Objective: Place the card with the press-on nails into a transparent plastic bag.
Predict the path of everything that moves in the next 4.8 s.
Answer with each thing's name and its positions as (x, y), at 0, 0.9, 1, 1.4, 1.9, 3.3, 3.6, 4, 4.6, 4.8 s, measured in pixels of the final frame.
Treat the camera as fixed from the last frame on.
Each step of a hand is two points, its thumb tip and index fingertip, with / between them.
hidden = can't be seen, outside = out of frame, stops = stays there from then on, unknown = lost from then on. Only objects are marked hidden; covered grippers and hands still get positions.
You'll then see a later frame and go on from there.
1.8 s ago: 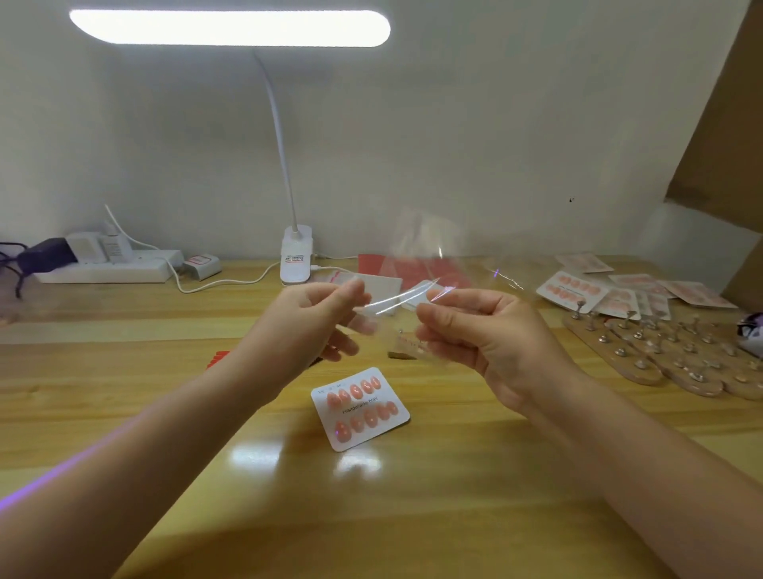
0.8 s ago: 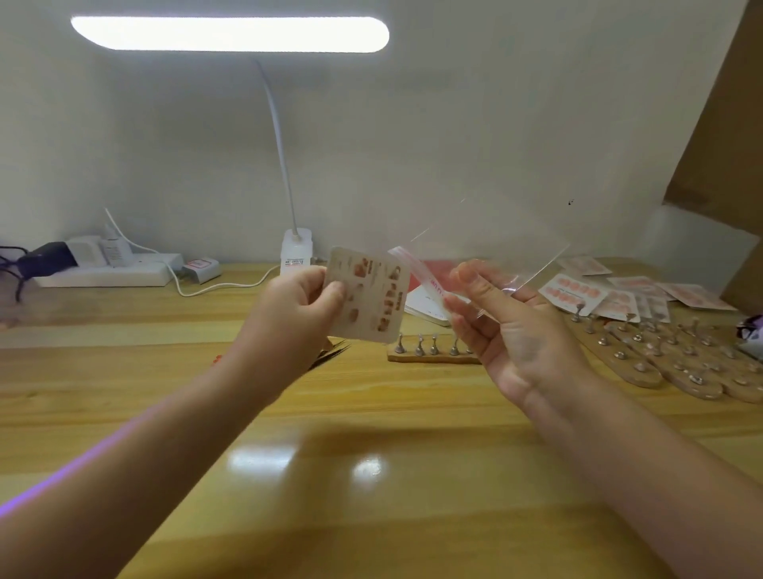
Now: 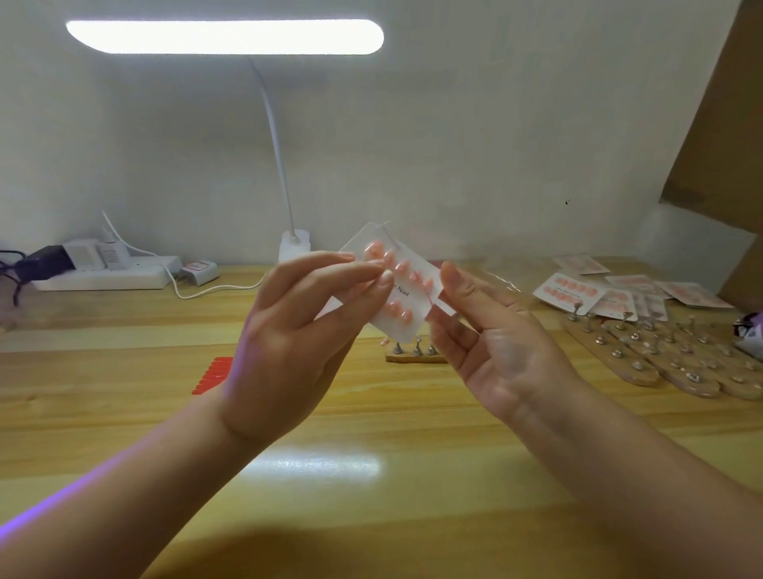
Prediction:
white card with pink press-on nails: (387, 284) (400, 306) (387, 298) (361, 293) (377, 293) (398, 303) (401, 295) (413, 293) (380, 282) (391, 301)
transparent plastic bag: (435, 263) (423, 276) (423, 277) (438, 284) (448, 283) (423, 274) (411, 289) (406, 288) (384, 280) (389, 307)
left hand: (364, 290)/(375, 268) (393, 302)/(398, 310) (372, 293)/(377, 306) (345, 286)/(353, 297) (367, 301)/(368, 302) (377, 302)/(385, 307) (386, 305)/(391, 307) (384, 310)/(398, 317) (357, 290)/(341, 307) (356, 309)/(342, 327)
right hand: (442, 272)/(428, 270) (435, 280)/(418, 281) (439, 280)/(424, 286) (445, 278)/(427, 295) (450, 277)/(440, 285) (419, 300)/(406, 321) (407, 310)/(391, 327) (400, 316)/(384, 329) (417, 279)/(401, 327) (393, 301)/(377, 345)

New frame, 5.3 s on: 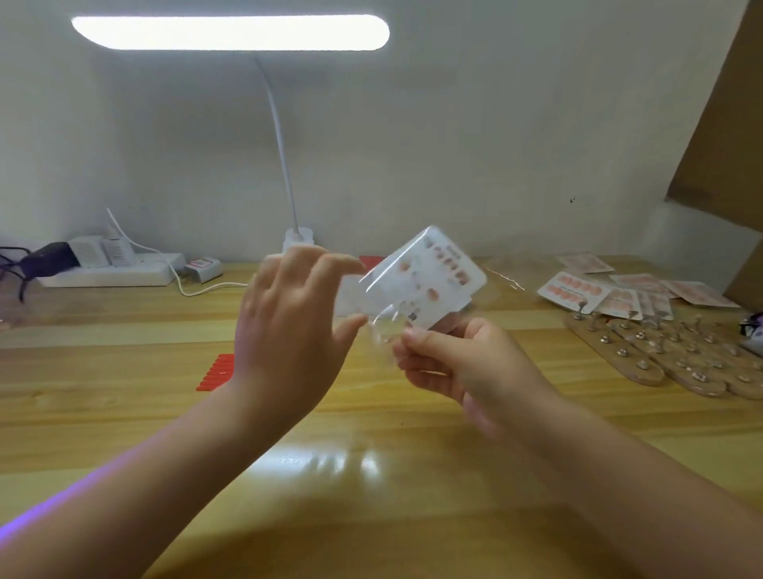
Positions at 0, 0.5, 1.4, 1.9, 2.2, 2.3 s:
white card with pink press-on nails: (423, 279) (468, 259) (453, 279) (442, 284) (433, 271) (424, 272)
transparent plastic bag: (415, 286) (455, 263) (441, 281) (431, 288) (430, 279) (422, 280)
thin clear adhesive backing strip: hidden (387, 278) (375, 301) (349, 284) hidden hidden
left hand: (359, 318)/(349, 278) (405, 326)/(406, 324) (367, 329)/(365, 339) (323, 279)/(328, 277) (350, 299)/(355, 303) (349, 316)/(353, 317)
right hand: (399, 336)/(400, 333) (417, 307)/(416, 299) (400, 328)/(403, 317) (403, 331)/(400, 328) (412, 327)/(409, 327) (412, 329)/(409, 328)

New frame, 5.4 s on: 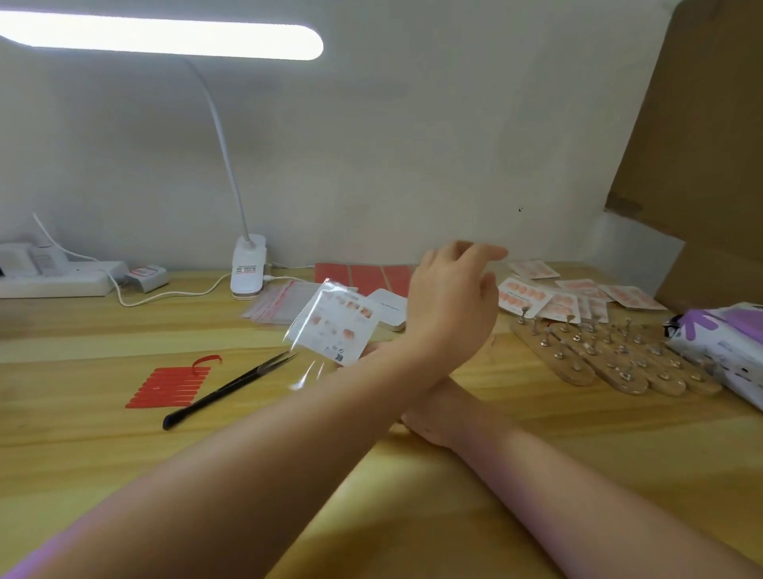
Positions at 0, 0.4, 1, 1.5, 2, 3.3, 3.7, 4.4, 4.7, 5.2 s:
white card with pink press-on nails: hidden (345, 303) (338, 284) (322, 291) (324, 284) (323, 282) (324, 284) (323, 276) (322, 268) (312, 281)
transparent plastic bag: hidden (344, 308) (343, 293) (326, 296) (328, 289) (329, 286) (330, 286) (329, 280) (328, 272) (317, 283)
left hand: (479, 271)/(500, 245) (247, 301)/(263, 268) (297, 344)/(318, 308) (282, 326)/(293, 321) (290, 302)/(291, 310) (291, 301)/(296, 312) (296, 303)/(297, 313) (284, 304)/(266, 289) (272, 292)/(277, 279) (297, 304)/(310, 306)

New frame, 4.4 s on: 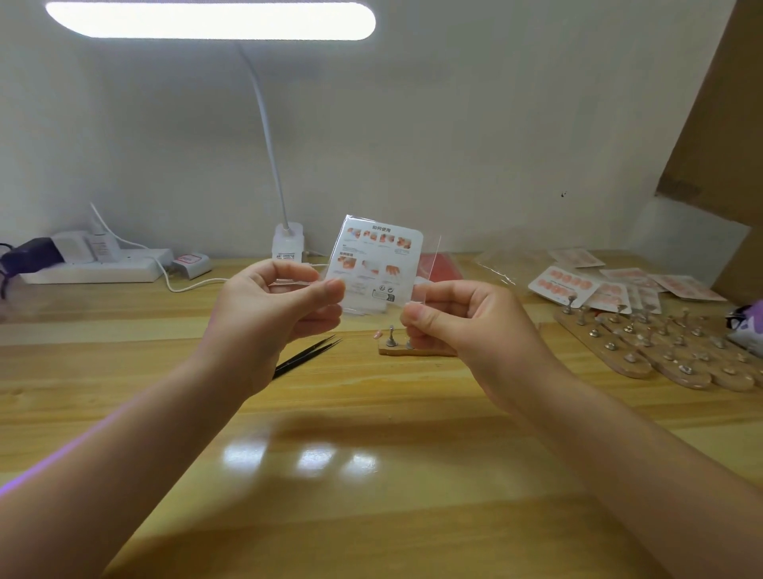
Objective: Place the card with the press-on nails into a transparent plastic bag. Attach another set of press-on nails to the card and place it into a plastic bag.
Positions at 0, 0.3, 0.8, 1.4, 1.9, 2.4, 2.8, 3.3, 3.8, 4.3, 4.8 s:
white card with pink press-on nails: (374, 261) (373, 252) (365, 266) (392, 259) (411, 308) (396, 311) (507, 262) (592, 263) (539, 283) (538, 284) (517, 267)
transparent plastic bag: (380, 265) (379, 257) (369, 267) (397, 259) (409, 300) (397, 304) (509, 259) (592, 260) (539, 280) (538, 281) (517, 265)
left hand: (338, 288)/(316, 274) (327, 276)/(327, 265) (352, 288)/(361, 290) (354, 283)/(369, 276) (317, 286)/(338, 253) (341, 287)/(342, 290) (330, 298)/(353, 310) (355, 329)/(376, 331) (364, 335)/(380, 341) (367, 342)/(379, 345) (366, 345)/(378, 349)
right hand: (404, 312)/(402, 297) (402, 311)/(402, 287) (397, 306)/(400, 315) (426, 280)/(418, 293) (433, 277)/(412, 273) (429, 287)/(405, 287) (526, 271)/(531, 267) (579, 254)/(626, 259) (605, 301)/(589, 278) (565, 300)/(571, 286) (517, 294)/(541, 300)

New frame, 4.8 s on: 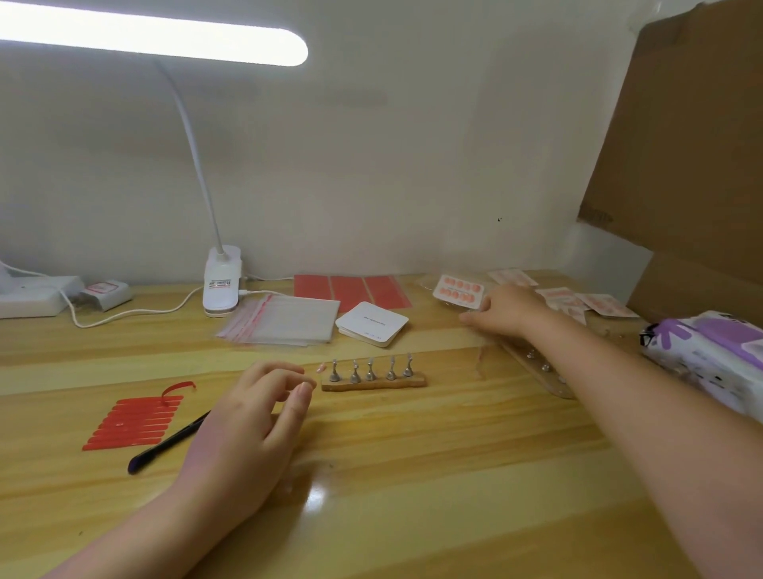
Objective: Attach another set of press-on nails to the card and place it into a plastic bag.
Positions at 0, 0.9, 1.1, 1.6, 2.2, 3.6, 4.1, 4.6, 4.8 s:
empty wooden nail stand with metal pegs: (374, 378) (374, 378) (374, 378) (374, 378) (374, 378) (452, 398) (492, 362) hidden hidden
right hand: (461, 317)/(483, 323) (484, 300)/(485, 300) (500, 295)/(507, 298) (510, 323)/(515, 310) (513, 327)/(504, 303) (459, 413)/(456, 378) (515, 372)/(515, 315) (487, 343)/(483, 308) (492, 341)/(486, 300)

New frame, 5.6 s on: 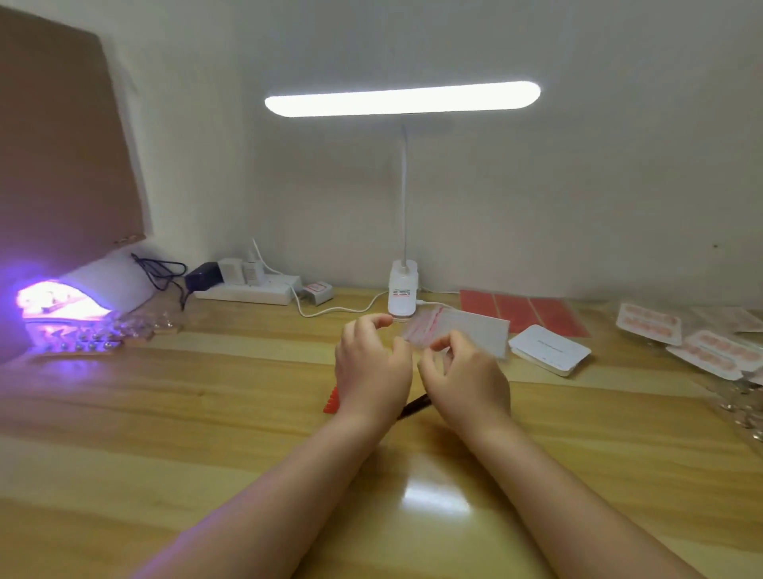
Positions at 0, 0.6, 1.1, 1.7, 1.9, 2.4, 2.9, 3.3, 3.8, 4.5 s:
wooden nail stand holding press-on nails: (78, 344) (78, 344) (76, 341) (95, 340) (96, 342) (123, 347) (160, 349) (181, 357) (227, 345) (534, 362)
left hand: (394, 339)/(391, 317) (127, 355)/(85, 349) (144, 350)/(125, 353) (174, 350)/(174, 333) (181, 349)/(170, 336) (211, 354)/(191, 338) (137, 353)/(128, 340) (139, 374)/(137, 335) (188, 361)/(184, 334) (485, 360)/(470, 328)
right hand: (427, 346)/(432, 349) (406, 368)/(409, 368) (410, 372)/(408, 371) (406, 376)/(404, 375) (405, 376)/(403, 375) (404, 376)/(402, 377) (404, 377)/(402, 377) (403, 377)/(400, 377) (415, 365)/(411, 367) (594, 378)/(566, 364)

